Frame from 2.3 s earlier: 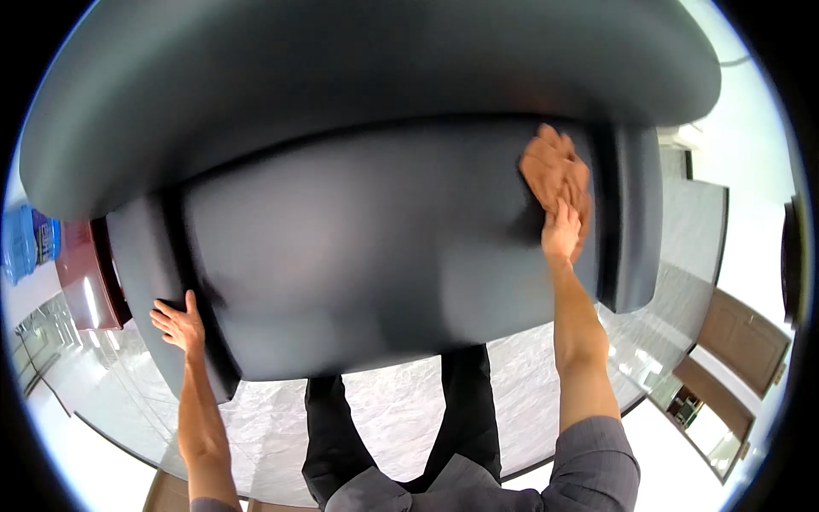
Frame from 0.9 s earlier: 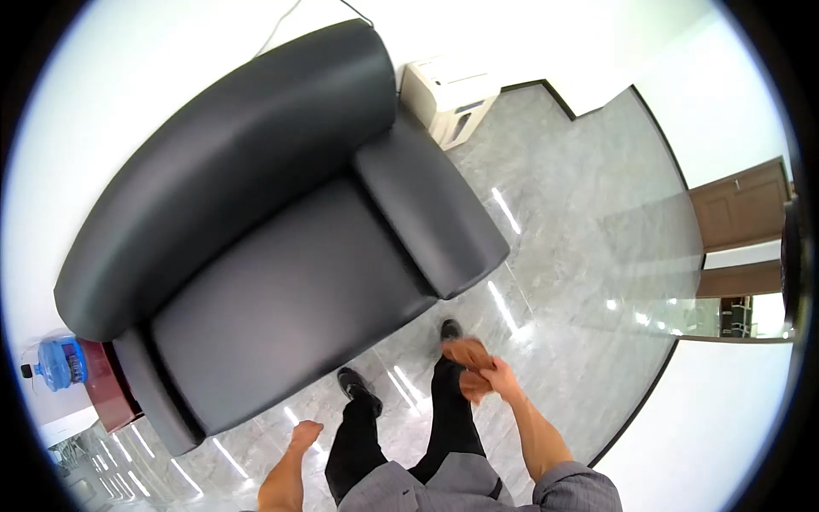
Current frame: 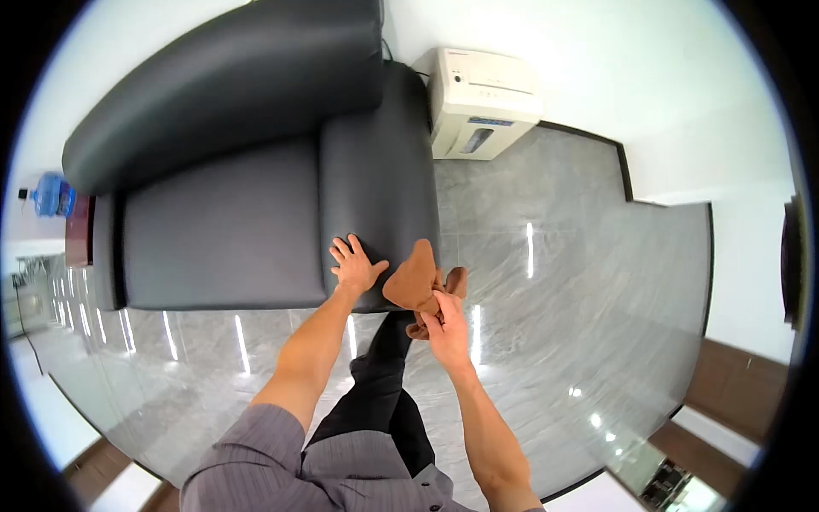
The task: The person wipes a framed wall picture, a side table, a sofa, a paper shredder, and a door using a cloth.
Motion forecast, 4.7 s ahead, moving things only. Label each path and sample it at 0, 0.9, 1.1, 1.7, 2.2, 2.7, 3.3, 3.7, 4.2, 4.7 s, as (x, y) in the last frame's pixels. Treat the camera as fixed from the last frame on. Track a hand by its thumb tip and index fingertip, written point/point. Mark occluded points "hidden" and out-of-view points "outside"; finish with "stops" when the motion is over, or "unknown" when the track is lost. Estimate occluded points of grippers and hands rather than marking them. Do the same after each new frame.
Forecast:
brown cleaning cloth: (417, 283) (381, 116) (354, 142) (384, 39) (399, 70) (420, 90) (438, 129) (464, 60) (444, 60) (464, 79)
left hand: (381, 262)/(348, 236) (385, 261)/(348, 239) (384, 259)/(348, 237) (358, 48)/(335, 33) (380, 7)/outside (379, 6)/outside unknown
right hand: (424, 311)/(430, 290) (385, 130)/(381, 118) (371, 139)/(363, 130) (388, 55)/(391, 47) (389, 84)/(388, 77) (414, 111)/(423, 98) (461, 134)/(457, 129) (483, 72)/(482, 64) (455, 69)/(450, 63) (478, 100)/(472, 95)

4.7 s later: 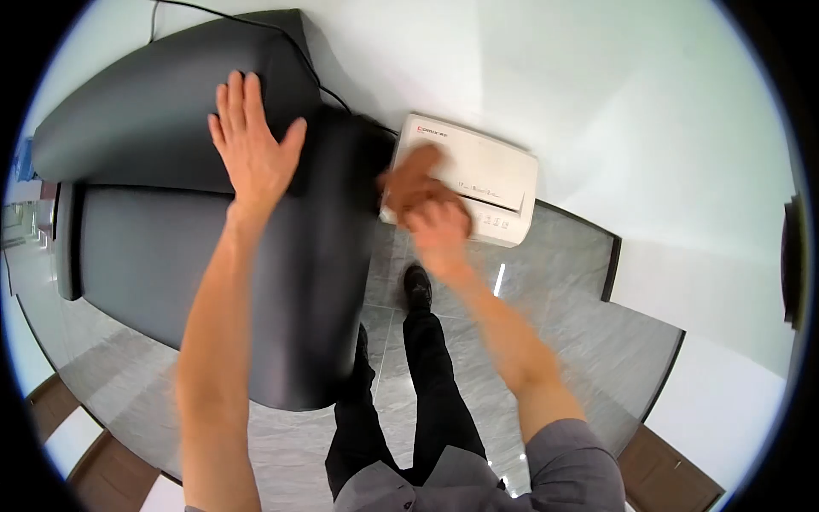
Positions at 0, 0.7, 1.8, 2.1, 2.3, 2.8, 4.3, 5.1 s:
brown cleaning cloth: (418, 187) (401, 115) (371, 316) (444, 266) (486, 274) (425, 254) (355, 233) (539, 479)
left hand: (296, 119)/(256, 76) (394, 340)/(385, 331) (459, 389)/(457, 387) (483, 376)/(479, 374) (491, 367)/(487, 361) (508, 353)/(507, 351) (424, 367)/(424, 358) (537, 481)/(524, 466)
right hand: (426, 225)/(420, 216) (401, 146)/(399, 132) (386, 297)/(379, 294) (478, 267)/(475, 257) (479, 272)/(474, 262) (445, 259)/(439, 252) (353, 228)/(349, 222) (561, 479)/(556, 470)

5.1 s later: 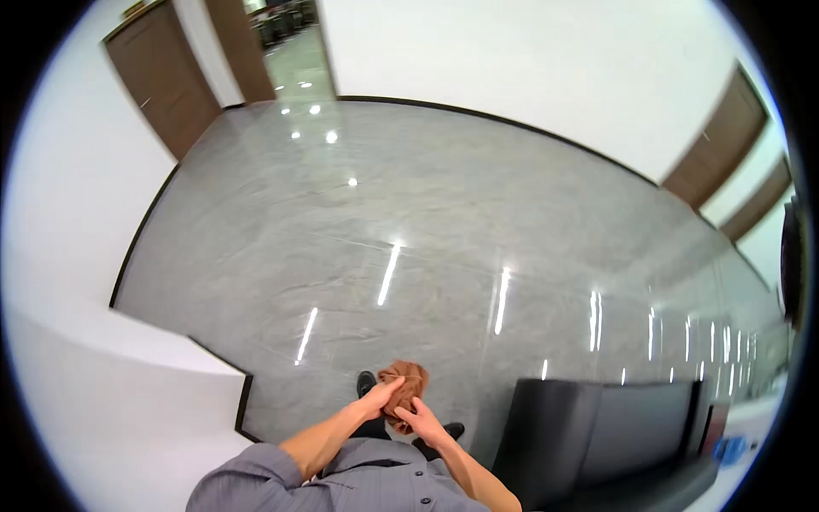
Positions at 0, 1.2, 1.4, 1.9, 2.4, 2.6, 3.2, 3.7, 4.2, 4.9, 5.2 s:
brown cleaning cloth: (404, 387) (213, 229) (179, 210) (131, 193) (143, 163) (141, 150) (155, 123) (165, 98) (162, 100) (134, 105) (125, 98)
left hand: (401, 376)/(410, 385) (188, 223)/(205, 224) (152, 212)/(163, 206) (99, 204)/(106, 199) (119, 167)/(126, 163) (121, 154)/(128, 152) (149, 114)/(155, 116) (157, 102)/(163, 101) (164, 106)/(167, 107) (136, 101)/(135, 103) (130, 94)/(129, 95)
right hand: (397, 407)/(396, 407) (228, 225)/(230, 231) (205, 213)/(203, 210) (159, 180)/(158, 181) (166, 150)/(164, 155) (166, 128)/(164, 133) (160, 125)/(161, 124) (166, 96)/(166, 100) (158, 93)/(157, 95) (145, 96)/(144, 97) (142, 96)/(141, 97)

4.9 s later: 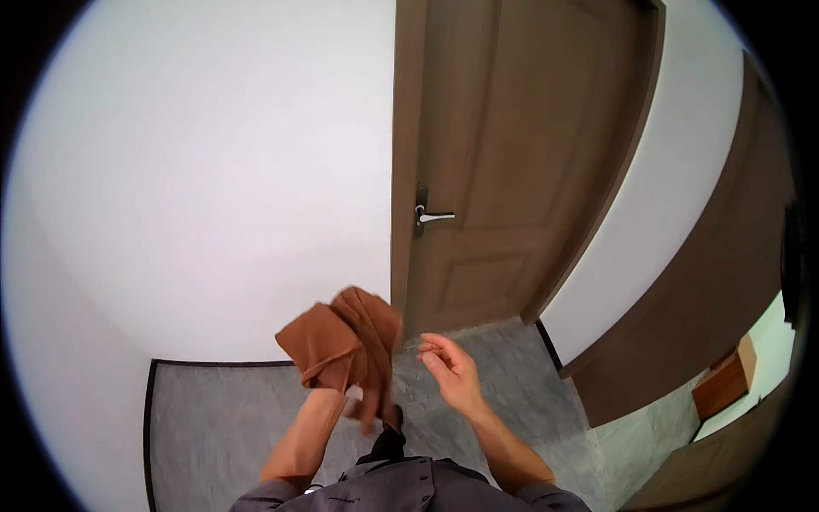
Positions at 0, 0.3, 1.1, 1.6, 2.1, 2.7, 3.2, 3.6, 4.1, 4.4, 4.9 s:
brown cleaning cloth: (346, 343) (353, 190) (426, 122) (421, 71) (416, 9) (428, 190) (458, 29) (472, 125) outside outside (647, 34)
left hand: (368, 329)/(362, 332) (385, 195)/(376, 203) (428, 81)/(420, 67) (426, 18)/(420, 4) outside (425, 184)/(417, 174) (445, 104)/(451, 86) (467, 128)/(473, 113) (486, 123)/(483, 109) (496, 93)/(490, 74) (497, 96)/(494, 73)
right hand: (426, 355)/(424, 336) (420, 290)/(417, 278) (465, 266)/(460, 266) (461, 246)/(454, 244) (446, 234)/(439, 235) (447, 194)/(427, 196) (441, 28)/(441, 15) (451, 122)/(440, 104) outside outside outside

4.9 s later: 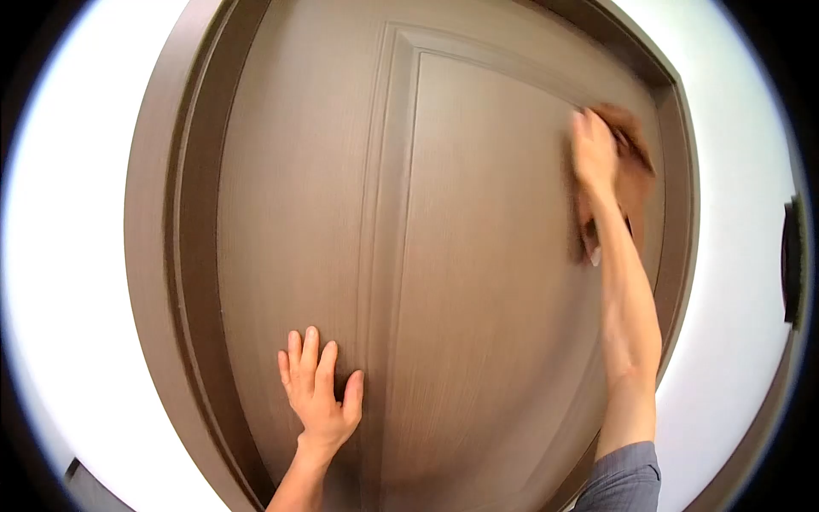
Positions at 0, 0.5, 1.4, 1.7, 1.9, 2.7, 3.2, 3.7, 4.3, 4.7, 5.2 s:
brown cleaning cloth: (619, 173) (374, 427) (208, 158) (207, 421) (159, 404) (136, 361) (137, 346) (196, 10) (118, 456) (230, 380) (260, 195)
left hand: (349, 363)/(336, 333) (299, 420)/(274, 385) (174, 437)/(145, 394) (147, 465)/(121, 441) (124, 489)/(97, 459) (103, 415)/(87, 376) (84, 424)/(72, 378) (112, 432)/(91, 409) (87, 443)/(76, 424) (103, 449)/(83, 429) (118, 434)/(99, 414)
right hand: (561, 128)/(577, 121) (374, 454)/(357, 431) (141, 218)/(150, 188) (206, 478)/(191, 458) (177, 456)/(174, 442) (134, 406)/(137, 374) (136, 431)/(136, 396) (162, 33)/(182, 19) (107, 446)/(100, 421) (124, 255)/(191, 229) (164, 155)/(244, 119)

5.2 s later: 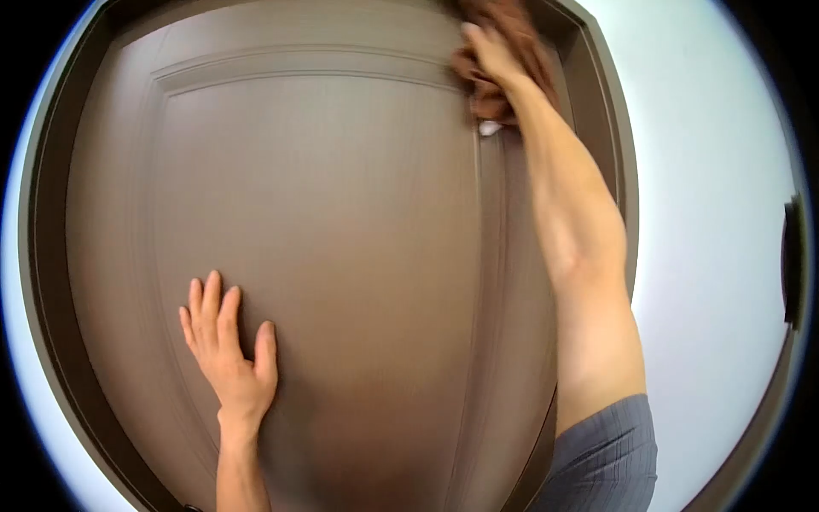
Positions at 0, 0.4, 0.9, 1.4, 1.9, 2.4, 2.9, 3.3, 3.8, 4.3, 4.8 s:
brown cleaning cloth: (505, 61) (574, 167) (365, 337) (241, 362) (166, 96) (73, 295) (99, 412) (62, 194) (94, 298) (174, 291) (553, 171)
left hand: (257, 328)/(237, 288) (247, 325)/(221, 281) (214, 360)/(211, 331) (140, 361)/(129, 327) (128, 367)/(113, 332) (83, 377)/(71, 345) (48, 387)/(37, 364) (55, 389)/(44, 368) (69, 376)/(59, 350) (113, 319)/(97, 287) (208, 316)/(194, 269)
right hand: (463, 27)/(471, 33) (517, 117)/(527, 101) (328, 330)/(337, 292) (231, 417)/(216, 400) (125, 146)/(134, 114) (64, 327)/(70, 313) (82, 423)/(80, 412) (55, 228)/(51, 216) (82, 318)/(82, 302) (169, 330)/(163, 300) (480, 180)/(508, 175)

